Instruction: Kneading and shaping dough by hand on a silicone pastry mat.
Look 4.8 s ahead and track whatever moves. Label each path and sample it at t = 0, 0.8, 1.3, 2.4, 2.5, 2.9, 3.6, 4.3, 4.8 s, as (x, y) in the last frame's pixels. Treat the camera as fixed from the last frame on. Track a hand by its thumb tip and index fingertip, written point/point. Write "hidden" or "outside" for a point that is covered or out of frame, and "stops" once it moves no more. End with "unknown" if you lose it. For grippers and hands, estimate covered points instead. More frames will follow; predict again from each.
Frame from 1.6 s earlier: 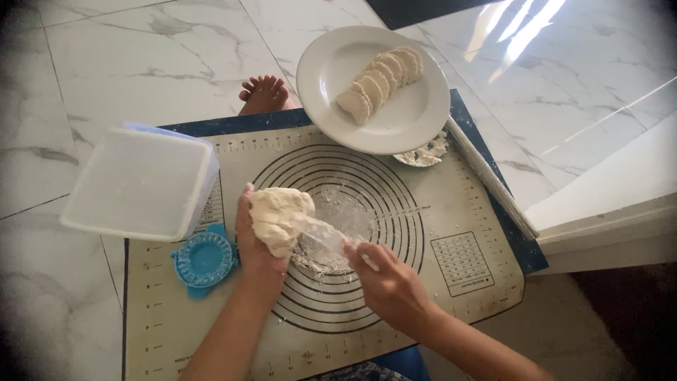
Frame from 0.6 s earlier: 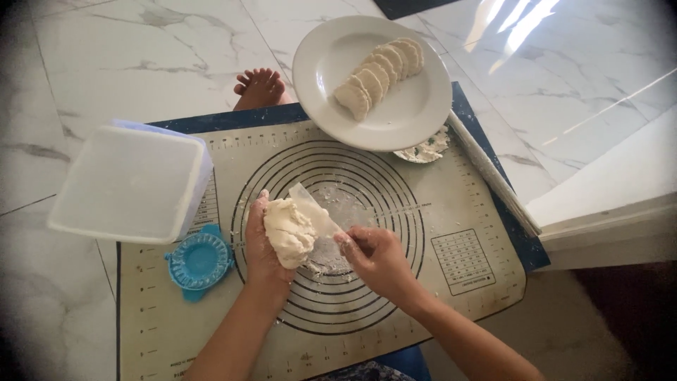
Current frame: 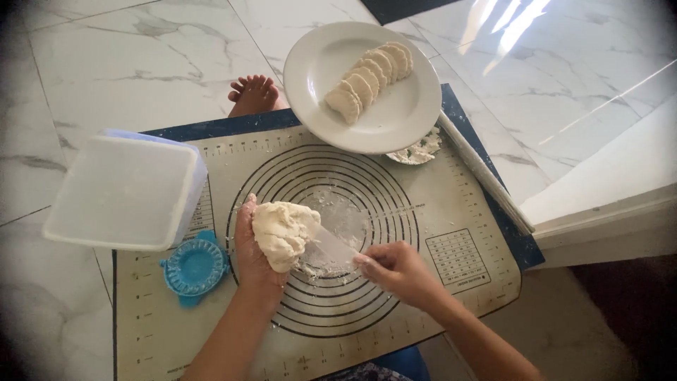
lump of dough: (284, 233) (307, 258) (283, 256) (316, 257) (306, 289) (304, 205) (275, 209) (247, 199) (338, 258)
translucent plastic knife: (341, 249) (394, 192) stops
small piece of dough: hidden hidden (274, 216) (245, 210) (243, 211) (235, 208) (214, 211) (201, 208) (208, 211)
left hand: (240, 189)/(254, 221) (306, 216)/(315, 241) (263, 224)/(268, 170) (191, 201)/(242, 157) (191, 202)/(239, 157) (182, 198)/(224, 156) (174, 215)/(201, 163) (146, 221)/(177, 160) (155, 223)/(184, 163)
right hand: (364, 264)/(361, 276) (320, 228)/(322, 192) (289, 266)/(277, 241) (314, 271)/(320, 231) (318, 290)/(299, 278) (308, 225)/(315, 192) (269, 227)/(275, 201) (250, 211)/(237, 184) (348, 264)/(330, 249)

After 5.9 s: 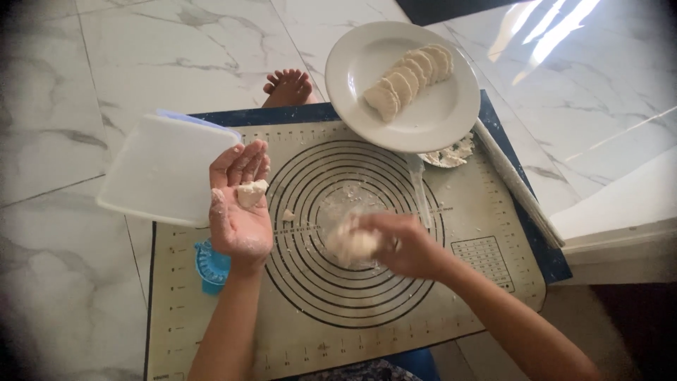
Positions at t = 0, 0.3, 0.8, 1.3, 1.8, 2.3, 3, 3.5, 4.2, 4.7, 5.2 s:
lump of dough: (352, 241) (342, 228) (314, 205) (296, 203) (335, 191) (359, 190) (359, 190) (359, 190) (359, 190) (338, 200) (354, 215)
small piece of dough: (252, 193) (251, 193) (255, 195) (260, 197) (277, 197) hidden hidden hidden hidden hidden hidden
left hand: (213, 193)/(236, 147) (215, 192)/(236, 146) (218, 193)/(240, 147) (246, 215)/(244, 155) (255, 203)/(261, 148) (290, 217)/(310, 151) (278, 216)/(297, 141) (258, 211)/(289, 142) (327, 233)/(301, 156) (312, 197)/(317, 192) (315, 178)/(313, 186)
right hand: (367, 244)/(353, 233) (350, 232)/(333, 207) (318, 211)/(308, 192) (300, 216)/(279, 208) (328, 194)/(315, 179) (327, 231)/(322, 214) (349, 187)/(341, 174) (324, 213)/(326, 192) (349, 178)/(343, 176) (318, 201)/(317, 178) (343, 195)/(350, 175)

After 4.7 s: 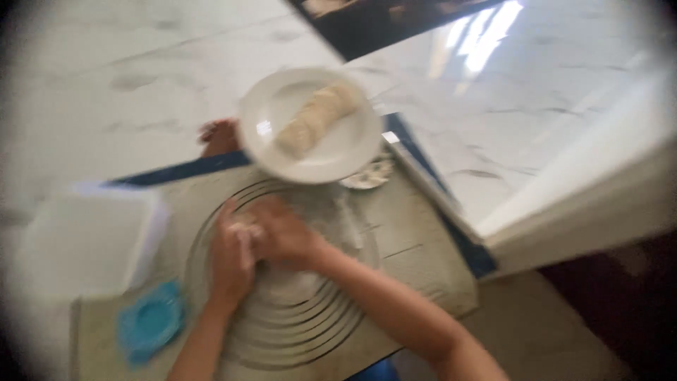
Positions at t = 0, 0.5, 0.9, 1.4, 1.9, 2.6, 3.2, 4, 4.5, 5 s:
lump of dough: (252, 235) (283, 245) (285, 252) (274, 249) (272, 254) (253, 230) stops
left hand: (242, 233)/(251, 226) (247, 213)/(252, 220) (252, 221)/(256, 216) (247, 203)/(253, 217) (239, 202)/(255, 221) (232, 226)/(237, 206) (291, 235)/(260, 201) (259, 218)/(264, 215) (258, 219)/(261, 218) (271, 224)/(268, 217)
right hand: (242, 237)/(243, 214) (272, 227)/(277, 206) (264, 220)/(266, 215) (260, 198)/(263, 223) (260, 198)/(265, 221) (284, 181)/(264, 203) (325, 160)/(271, 172) (339, 182)/(279, 165) (351, 174)/(290, 157) (315, 254)/(258, 192)

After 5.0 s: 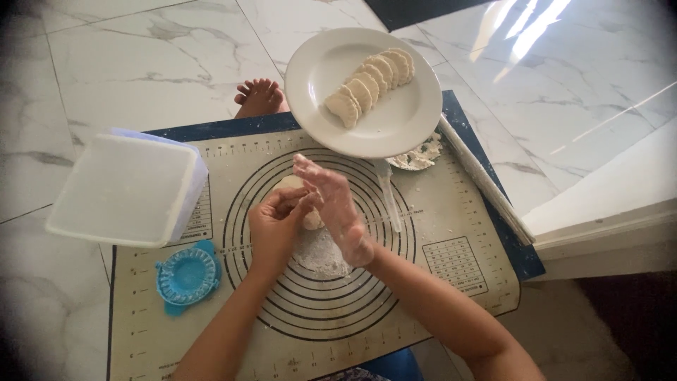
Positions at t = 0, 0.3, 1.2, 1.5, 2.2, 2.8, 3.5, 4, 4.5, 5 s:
left hand: (314, 201)/(310, 193) (296, 193)/(300, 189) (301, 202)/(300, 193) (294, 194)/(294, 181) (338, 227)/(334, 213) (335, 217)/(335, 216) (307, 208)/(306, 202) (287, 194)/(290, 177) (284, 187)/(285, 190) (281, 182)/(279, 194)
right hand: (368, 238)/(311, 166) (396, 177)/(328, 143) (389, 190)/(327, 142) (388, 161)/(317, 149) (380, 177)/(325, 141) (375, 175)/(324, 140) (314, 194)/(305, 165) (281, 192)/(287, 177) (284, 175)/(293, 187) (290, 167)/(301, 192)

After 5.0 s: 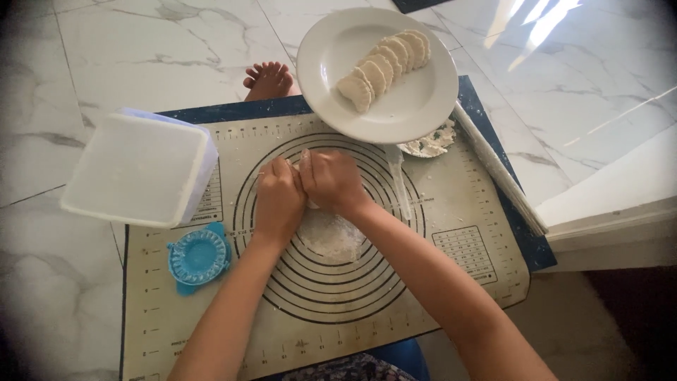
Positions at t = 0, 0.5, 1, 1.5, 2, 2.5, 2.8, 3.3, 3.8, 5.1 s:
lump of dough: (307, 194) (308, 202) (318, 227) (324, 229) (327, 216) (331, 229) (333, 236) (312, 222) (326, 236) (326, 238)
left hand: (293, 167)/(292, 180) (296, 163)/(294, 178) (309, 182)/(288, 170) (304, 191)/(316, 204) (301, 169)/(303, 203) (292, 162)/(304, 201) (301, 164)/(309, 209) (291, 180)/(284, 152) (299, 193)/(313, 196) (267, 196)/(312, 171)
right hand: (303, 151)/(314, 177) (303, 146)/(315, 172) (331, 228)/(326, 217) (314, 204)/(318, 195) (312, 179)/(328, 202) (314, 174)/(326, 199) (312, 170)/(322, 195) (305, 185)/(321, 183) (335, 231)/(338, 197) (325, 223)/(322, 223)

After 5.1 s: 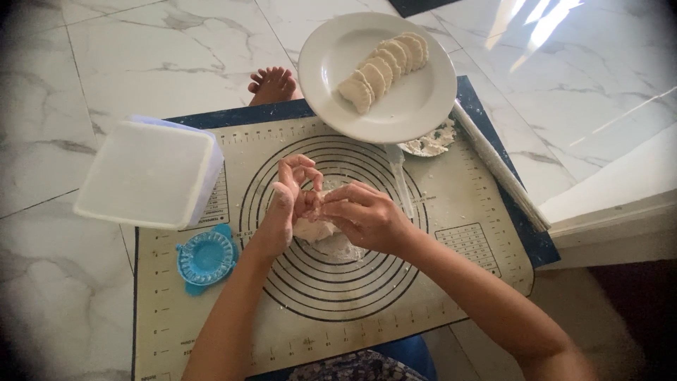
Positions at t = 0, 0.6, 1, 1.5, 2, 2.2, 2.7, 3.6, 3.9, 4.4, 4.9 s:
lump of dough: (316, 223) (316, 223) (346, 205) (331, 206) (336, 209) (335, 211) (354, 205) (315, 205) (300, 200) (299, 208) (306, 210)
left hand: (268, 186)/(311, 164) (311, 180)/(297, 156) (325, 195)/(324, 181) (329, 184)/(323, 189) (322, 170)/(321, 198) (322, 166)/(321, 202) (321, 148)/(327, 199) (280, 163)/(300, 157) (249, 169)/(284, 147) (244, 170)/(278, 148) (244, 172)/(276, 148)
right hand: (324, 213)/(321, 213) (359, 170)/(360, 166) (355, 196)/(345, 186) (329, 189)/(335, 195) (327, 175)/(342, 193) (333, 174)/(345, 195) (369, 224)/(361, 202) (332, 201)/(313, 172) (297, 198)/(306, 177) (293, 185)/(310, 200) (304, 181)/(314, 197)

